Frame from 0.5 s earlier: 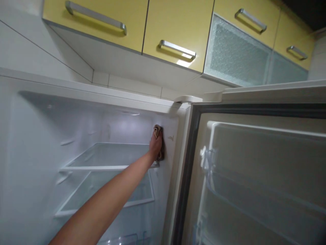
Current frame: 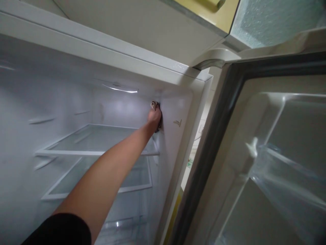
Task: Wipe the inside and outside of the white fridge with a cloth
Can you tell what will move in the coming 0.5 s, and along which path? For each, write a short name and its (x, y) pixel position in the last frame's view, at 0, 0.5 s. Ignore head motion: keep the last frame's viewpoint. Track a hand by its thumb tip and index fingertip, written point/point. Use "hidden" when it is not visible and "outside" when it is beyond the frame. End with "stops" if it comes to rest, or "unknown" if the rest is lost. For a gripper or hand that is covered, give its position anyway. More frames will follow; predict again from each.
gray-brown cloth with cream edging: (156, 111) (167, 127)
left hand: (161, 103)/(161, 108) (170, 134)/(172, 131)

